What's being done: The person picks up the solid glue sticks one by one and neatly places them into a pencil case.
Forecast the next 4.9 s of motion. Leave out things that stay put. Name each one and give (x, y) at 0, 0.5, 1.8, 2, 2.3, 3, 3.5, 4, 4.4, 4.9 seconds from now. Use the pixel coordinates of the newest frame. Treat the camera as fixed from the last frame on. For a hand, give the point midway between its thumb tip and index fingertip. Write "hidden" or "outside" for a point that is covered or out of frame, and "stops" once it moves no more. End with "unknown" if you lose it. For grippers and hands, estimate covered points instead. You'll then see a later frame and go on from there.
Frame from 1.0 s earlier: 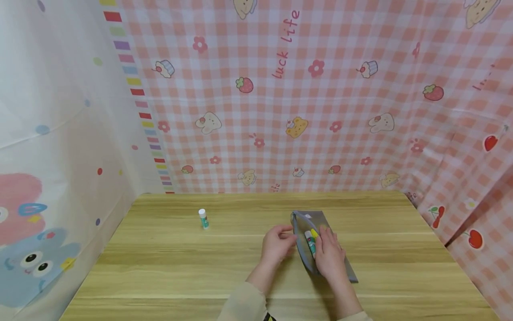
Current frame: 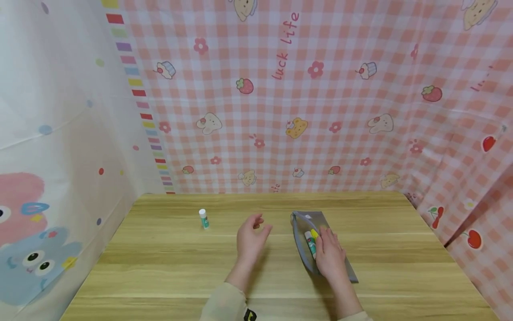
left hand: (265, 217) (257, 209) (214, 204) (209, 205) (204, 206) (203, 210) (203, 212) (205, 213) (207, 215) (213, 216)

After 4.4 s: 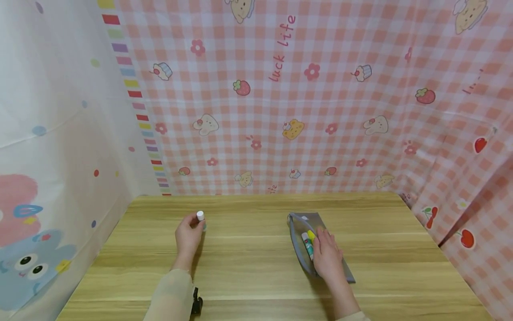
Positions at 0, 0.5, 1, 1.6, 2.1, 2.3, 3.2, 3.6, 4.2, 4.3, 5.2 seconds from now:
green glue stick with white cap: (202, 221) (209, 223) (217, 224) (230, 227) (248, 231) (258, 232) (287, 239) (295, 243) (300, 247) (302, 248) (307, 246)
left hand: (203, 216) (209, 218) (218, 218) (231, 221) (249, 224) (257, 225) (285, 231) (292, 234) stops

